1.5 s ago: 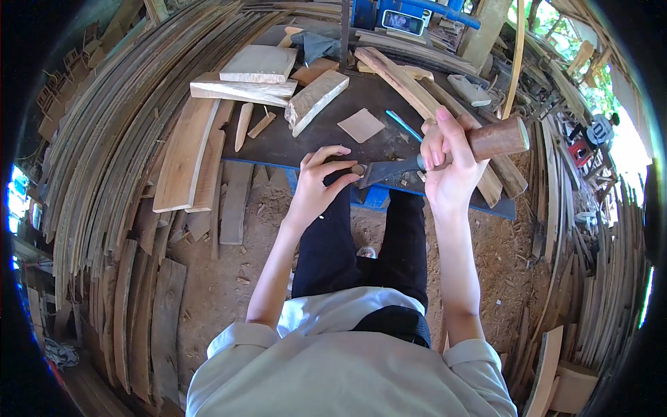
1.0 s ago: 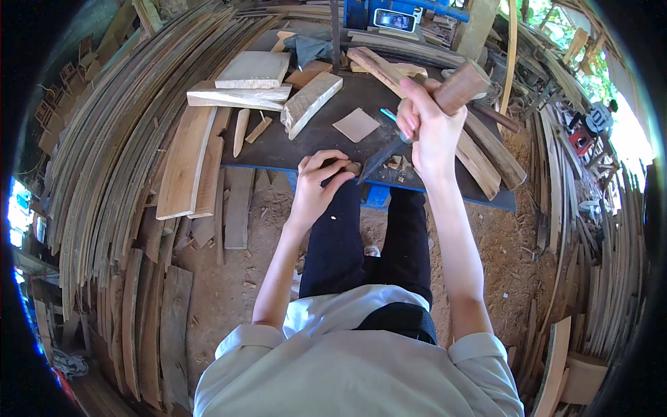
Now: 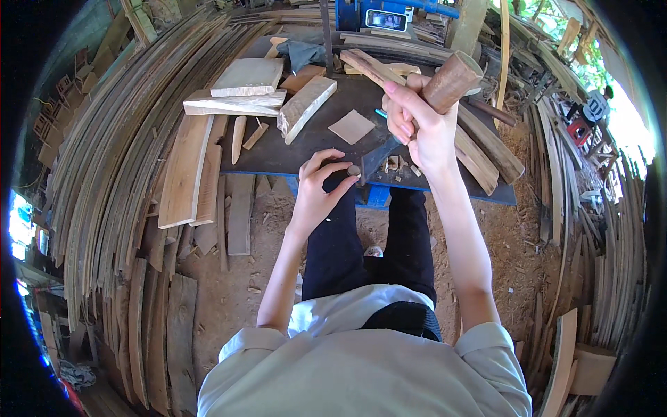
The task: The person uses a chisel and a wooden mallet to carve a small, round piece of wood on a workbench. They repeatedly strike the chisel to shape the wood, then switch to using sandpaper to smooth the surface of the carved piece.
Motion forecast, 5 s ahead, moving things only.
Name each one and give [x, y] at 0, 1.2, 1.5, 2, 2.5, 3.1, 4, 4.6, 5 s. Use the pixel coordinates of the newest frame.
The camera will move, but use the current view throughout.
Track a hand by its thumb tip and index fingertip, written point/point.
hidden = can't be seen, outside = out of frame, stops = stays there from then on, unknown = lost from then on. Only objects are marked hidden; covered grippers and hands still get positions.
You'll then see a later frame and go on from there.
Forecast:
wide chisel with wooden handle: [413, 127] [402, 117] [395, 114] [380, 107] [381, 109] [386, 105] [393, 110] [384, 108] [380, 110]
long curved wooden stick (mallet): [478, 129] [478, 129] [478, 129] [478, 129] [478, 129] [476, 95] outside [490, 11] [463, 31]
left hand: [352, 180]/[347, 167] [351, 180]/[347, 168] [342, 130]/[357, 117] [359, 123]/[368, 158] [362, 123]/[369, 158] [363, 120]/[372, 160] [367, 121]/[375, 159] [363, 121]/[371, 155] [361, 123]/[369, 157]
right hand: [387, 85]/[416, 114] [378, 71]/[394, 91] [368, 69]/[386, 86] [345, 71]/[362, 86] [480, 134]/[495, 115] [506, 147]/[523, 130] [563, 121]/[586, 92] [553, 123]/[576, 89] [551, 133]/[570, 87]

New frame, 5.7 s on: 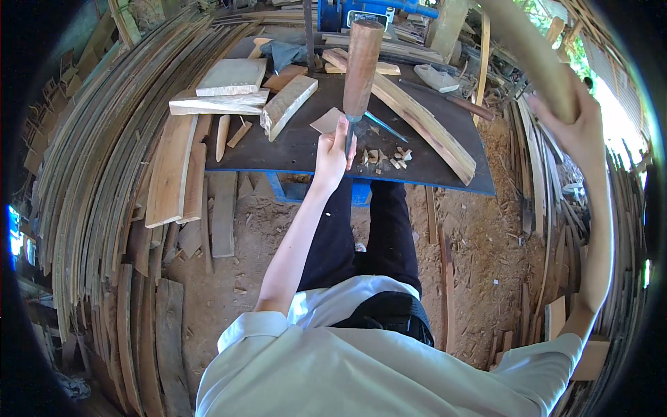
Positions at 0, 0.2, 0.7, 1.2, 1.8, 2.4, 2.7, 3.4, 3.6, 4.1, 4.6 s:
wide chisel with wooden handle: [354, 109] [352, 109] [352, 109] [347, 98] [260, 112] [390, 140] [449, 161] [410, 121] [425, 122] [399, 123] [392, 118]
long curved wooden stick (mallet): [511, 26] [494, 28] [498, 52] [458, 62] [445, 112] [451, 129] stops
left hand: [340, 121]/[348, 151] [340, 120]/[347, 152] [341, 119]/[345, 153] [337, 109]/[346, 144] [264, 132]/[282, 166] [359, 156]/[373, 194] [390, 166]/[381, 175] [333, 168]/[327, 154] [340, 173]/[337, 157] [345, 175]/[341, 161] [345, 176]/[341, 162]
right hand: [533, 102]/[552, 61] [538, 103]/[553, 62] [530, 109]/[544, 64] [504, 128]/[518, 98] [470, 153]/[474, 133] [455, 141]/[462, 105] [474, 109]/[478, 143] [417, 76]/[427, 96] [429, 75]/[440, 95] [389, 73]/[404, 90] [378, 68]/[395, 85]

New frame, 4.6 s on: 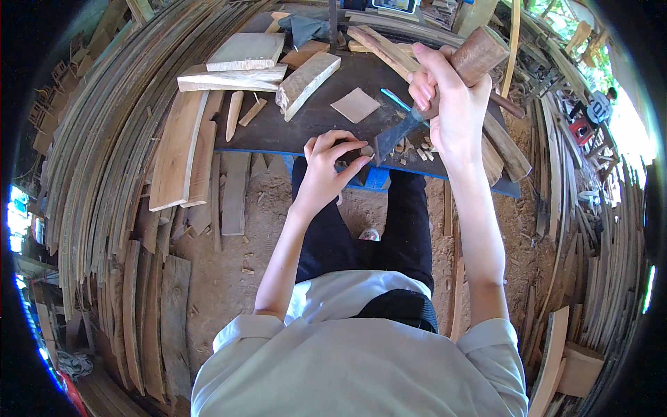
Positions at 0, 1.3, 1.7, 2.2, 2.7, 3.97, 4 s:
wide chisel with wooden handle: [427, 106] [427, 96] [429, 92] [429, 91] [422, 91] [470, 163] [471, 163]
right hand: [415, 48]/[433, 69] [413, 39]/[428, 63] [406, 36]/[419, 54] [413, 35]/[423, 52] [399, 40]/[410, 53] [502, 133]/[500, 164] [503, 132]/[501, 163]

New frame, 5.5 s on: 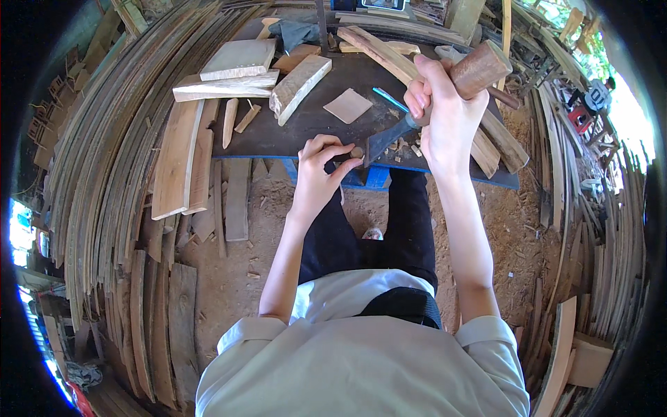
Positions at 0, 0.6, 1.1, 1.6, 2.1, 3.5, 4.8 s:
wide chisel with wooden handle: [425, 113] [415, 100] [411, 96] [458, 136] [415, 122] [420, 132] [420, 132]
small round wood piece: [356, 152] [355, 151] [359, 151] [340, 153] [333, 129] stops
left hand: [355, 163]/[350, 147] [357, 162]/[356, 149] [359, 161]/[358, 145] [330, 151]/[340, 151] [329, 124]/[318, 108] [364, 217]/[366, 212] [355, 210]/[358, 204]
right hand: [416, 57]/[429, 78] [398, 48]/[411, 65] [396, 49]/[406, 58] [485, 100]/[483, 122] [463, 119]/[464, 123] [383, 99]/[387, 92] [161, 345]/[149, 321]

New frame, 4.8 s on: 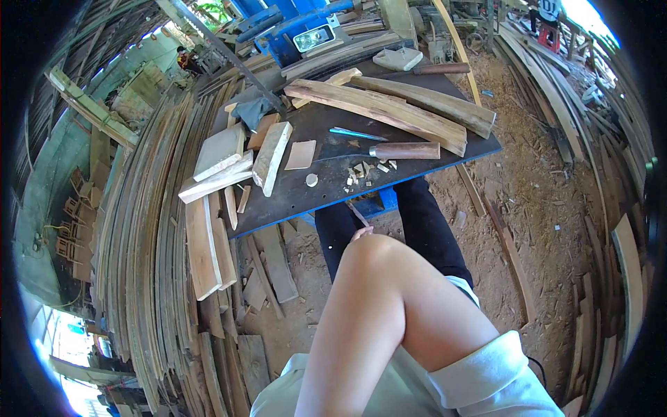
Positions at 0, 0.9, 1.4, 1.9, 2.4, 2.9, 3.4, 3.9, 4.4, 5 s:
left hand: [371, 238]/[373, 232] [377, 229]/[379, 226] [272, 155]/[271, 150] [354, 124]/[352, 124] [358, 124]/[352, 116] [359, 122]/[351, 117] [355, 117]/[353, 113] [350, 138]/[353, 125] [332, 143]/[333, 131] [339, 146]/[341, 136]
right hand: [214, 384]/[204, 368] [319, 183]/[317, 178] [422, 139]/[416, 131] [401, 164]/[410, 147] [395, 158]/[407, 143] [427, 128]/[425, 126] [499, 218]/[496, 227] [466, 301]/[469, 304] [463, 292]/[465, 295] [464, 288]/[466, 291]

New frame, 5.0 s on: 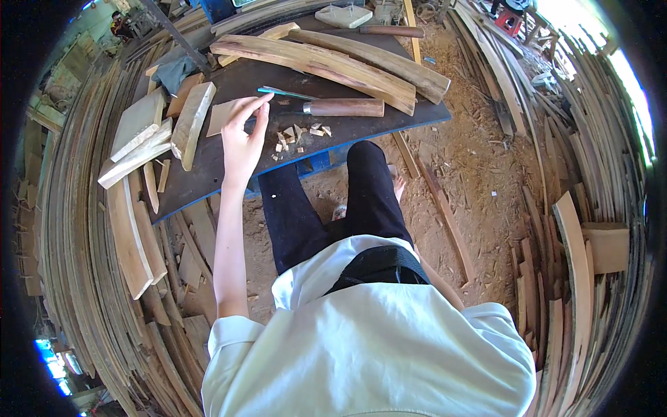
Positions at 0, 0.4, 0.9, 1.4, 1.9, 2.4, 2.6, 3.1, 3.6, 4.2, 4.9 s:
left hand: [268, 107]/[271, 95] [277, 111]/[282, 98] [276, 112]/[281, 99] [280, 116]/[284, 101] [277, 121]/[281, 105] [268, 117]/[271, 102] [272, 118]/[277, 102] [256, 119]/[262, 101] [248, 135]/[251, 116] [263, 138]/[251, 124] [274, 106]/[272, 84]
right hand: [401, 249]/[403, 252] [407, 248]/[410, 250] [411, 241]/[413, 244] [417, 241]/[419, 244] [420, 238]/[421, 241] [429, 250]/[430, 254] [428, 254]/[428, 258] [418, 231]/[416, 234] [419, 247]/[419, 250] [401, 212]/[405, 213] [469, 158]/[471, 162]

